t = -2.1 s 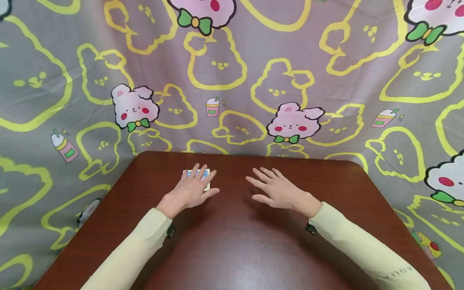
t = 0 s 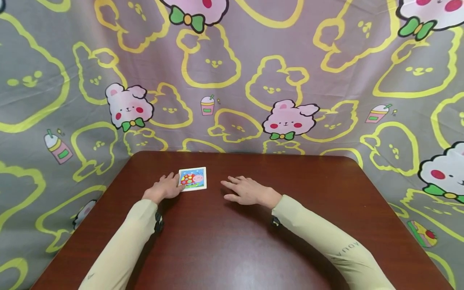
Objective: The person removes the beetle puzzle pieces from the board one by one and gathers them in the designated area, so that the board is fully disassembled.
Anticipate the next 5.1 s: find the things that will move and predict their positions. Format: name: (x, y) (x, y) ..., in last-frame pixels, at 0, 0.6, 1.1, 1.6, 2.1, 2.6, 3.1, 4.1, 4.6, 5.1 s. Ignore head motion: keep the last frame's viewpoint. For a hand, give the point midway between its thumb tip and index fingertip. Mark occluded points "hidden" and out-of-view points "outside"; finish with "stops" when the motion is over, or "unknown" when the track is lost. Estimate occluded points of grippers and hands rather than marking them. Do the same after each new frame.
white beetle puzzle board: (192, 179) (193, 185) (200, 190) (207, 194) (213, 195) (227, 197) (240, 200) (250, 203) stops
blue and red corner puzzle piece: (185, 173) (185, 179) (192, 183) (200, 187) (205, 188) (219, 189) (232, 192) (242, 194) stops
blue edge puzzle piece: (192, 172) (191, 178) (199, 182) (207, 186) (213, 188) (227, 189) (240, 192) (250, 194) stops
blue and white corner puzzle piece: (199, 172) (198, 176) (206, 181) (214, 186) (221, 187) (235, 189) (249, 193) (258, 195) (258, 195) hidden
right hand: (223, 191) (219, 190) (216, 192) (218, 196) (225, 199) (240, 201) (253, 206) (263, 208) (259, 195) (250, 190)

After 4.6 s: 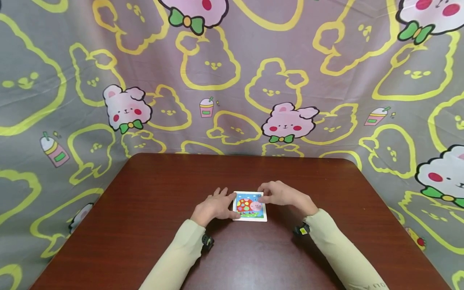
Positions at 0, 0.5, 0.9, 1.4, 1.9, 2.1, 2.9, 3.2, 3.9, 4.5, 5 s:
right hand: (258, 198) (250, 193) (243, 192) (242, 196) (242, 199) stops

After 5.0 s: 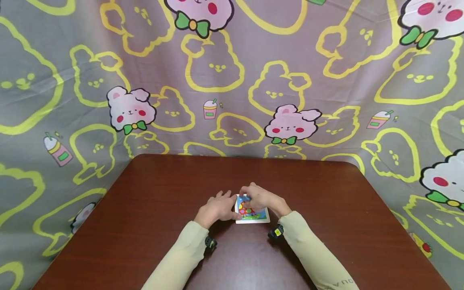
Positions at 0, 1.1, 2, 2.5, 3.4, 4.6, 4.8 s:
blue and red corner puzzle piece: (243, 200) (244, 198) (244, 198) (246, 199) (271, 189) (284, 195) (284, 195)
right hand: (242, 203) (242, 201) (243, 200) (243, 199) (270, 189) (283, 193) (284, 193)

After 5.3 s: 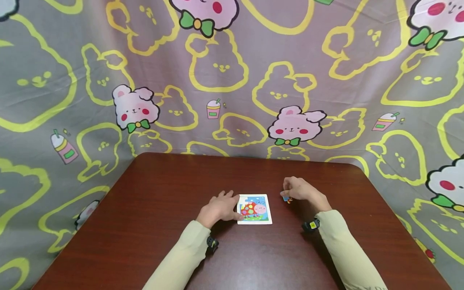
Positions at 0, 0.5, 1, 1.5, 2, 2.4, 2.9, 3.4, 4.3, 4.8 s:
right hand: (283, 194) (267, 194) (257, 201) (252, 204) stops

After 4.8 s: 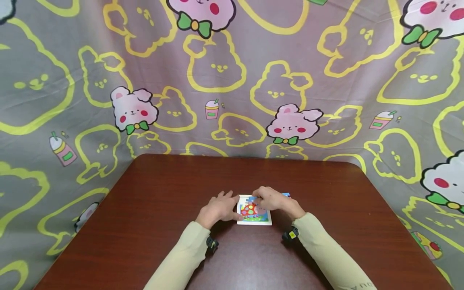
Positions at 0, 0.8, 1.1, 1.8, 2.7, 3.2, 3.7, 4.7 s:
blue edge puzzle piece: (253, 199) (273, 192) (279, 192) (300, 194) stops
right hand: (254, 203) (275, 194) (283, 193) (302, 193) (303, 195) (296, 191) (281, 192) (262, 200)

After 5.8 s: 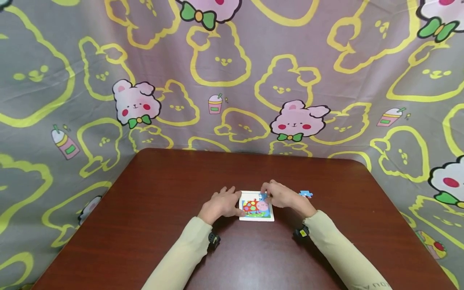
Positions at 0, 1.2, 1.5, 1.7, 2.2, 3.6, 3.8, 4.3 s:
blue and white corner puzzle piece: (263, 197) (264, 195) (262, 196) (264, 195) (281, 190) (319, 193) stops
right hand: (264, 198) (264, 197) (261, 196) (263, 194) (279, 188) (318, 190) stops

